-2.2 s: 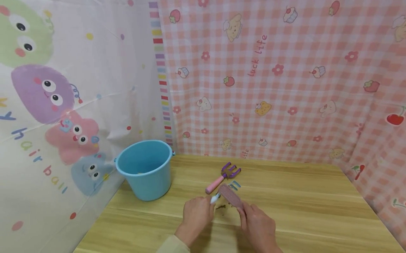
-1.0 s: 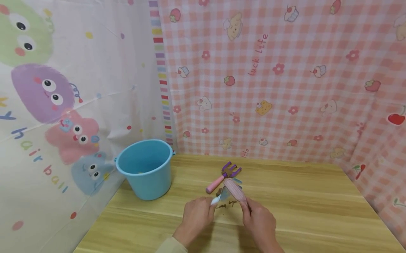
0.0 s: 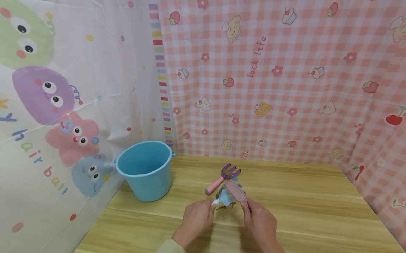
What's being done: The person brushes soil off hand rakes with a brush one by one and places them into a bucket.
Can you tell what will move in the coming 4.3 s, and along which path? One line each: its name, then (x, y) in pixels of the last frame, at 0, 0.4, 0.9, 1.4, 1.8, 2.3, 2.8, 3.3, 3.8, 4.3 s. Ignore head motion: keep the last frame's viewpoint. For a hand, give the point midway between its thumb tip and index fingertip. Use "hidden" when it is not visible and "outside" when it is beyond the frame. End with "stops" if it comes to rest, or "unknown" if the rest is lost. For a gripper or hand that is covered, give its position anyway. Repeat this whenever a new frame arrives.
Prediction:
right hand: (241, 198) (239, 200) (243, 201) (240, 203) (240, 202) (242, 205) (239, 205) (241, 204) (240, 204) (238, 208)

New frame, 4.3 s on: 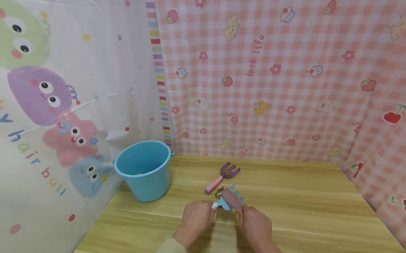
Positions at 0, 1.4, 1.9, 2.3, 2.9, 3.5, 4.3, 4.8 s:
light blue hand rake: (219, 203) (219, 203) (216, 203) (215, 202) (214, 202) (213, 196) stops
mauve brush: (238, 205) (233, 204) (240, 203) (242, 207) (243, 206) (238, 206) (237, 203) (247, 199)
left hand: (211, 207) (211, 206) (209, 206) (207, 204) (207, 204) (207, 201) (206, 197) (206, 195)
right hand: (237, 207) (234, 205) (238, 205) (240, 206) (242, 207) (237, 205) (238, 201) (246, 199)

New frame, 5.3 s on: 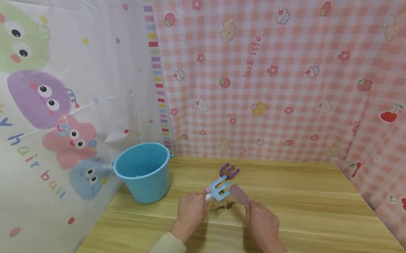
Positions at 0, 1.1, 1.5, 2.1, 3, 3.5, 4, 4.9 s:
light blue hand rake: (211, 194) (218, 200) (206, 197) (188, 173) (138, 157) (137, 163) (141, 169) (147, 171)
mauve brush: (246, 202) (249, 196) (272, 195) (275, 197) (275, 198) stops
left hand: (206, 197) (209, 203) (200, 197) (183, 177) (136, 159) (133, 165) (137, 165) (144, 167)
right hand: (245, 201) (251, 196) (268, 195) (272, 197) (272, 198) (271, 199) stops

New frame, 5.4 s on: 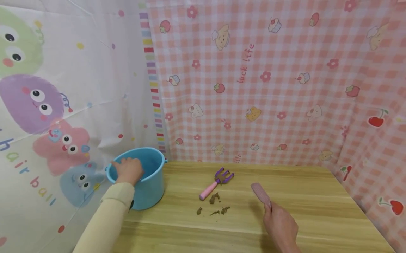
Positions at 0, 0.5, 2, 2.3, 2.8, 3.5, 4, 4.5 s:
purple hand rake with pink handle: (215, 183) (215, 183) (215, 183) (215, 184) (215, 184) (209, 181) (203, 180) (210, 202)
mauve brush: (266, 201) (266, 201) (262, 202) (261, 202) (264, 203) (262, 203) (262, 201) (243, 198)
left hand: (141, 167) (155, 154) (197, 184) (204, 187) (209, 188) (205, 184) (200, 182) (206, 205)
right hand: (263, 203) (263, 203) (260, 203) (259, 203) (262, 204) (260, 204) (259, 202) (239, 197)

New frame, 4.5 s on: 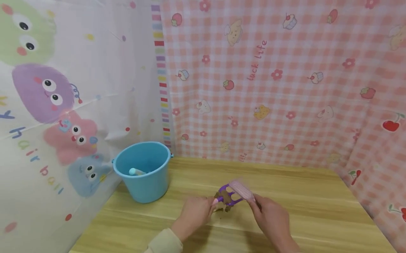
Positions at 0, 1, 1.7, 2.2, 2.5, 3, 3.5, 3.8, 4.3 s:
purple hand rake with pink handle: (217, 200) (225, 212) (216, 202) (215, 199) stops
mauve brush: (249, 197) (240, 203) (236, 209) (239, 208) (241, 207) (242, 208) (255, 201) (241, 206) (243, 205)
left hand: (211, 202) (218, 212) (214, 204) (214, 203) stops
right hand: (245, 196) (239, 201) (236, 205) (237, 204) (239, 205) (241, 206) (250, 201) (239, 202) (241, 205)

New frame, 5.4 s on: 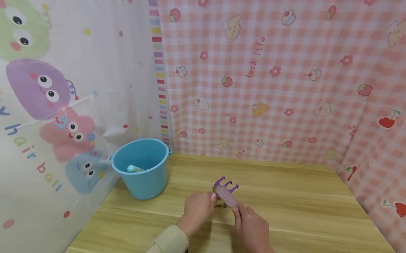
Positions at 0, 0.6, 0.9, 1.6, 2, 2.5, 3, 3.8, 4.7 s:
mauve brush: (233, 205) (245, 198) (237, 206) (246, 202) (242, 202) (246, 201) (241, 199) (255, 200) (240, 200)
right hand: (233, 202) (241, 198) (236, 204) (245, 201) (240, 201) (245, 200) (241, 198) (253, 200) (239, 201)

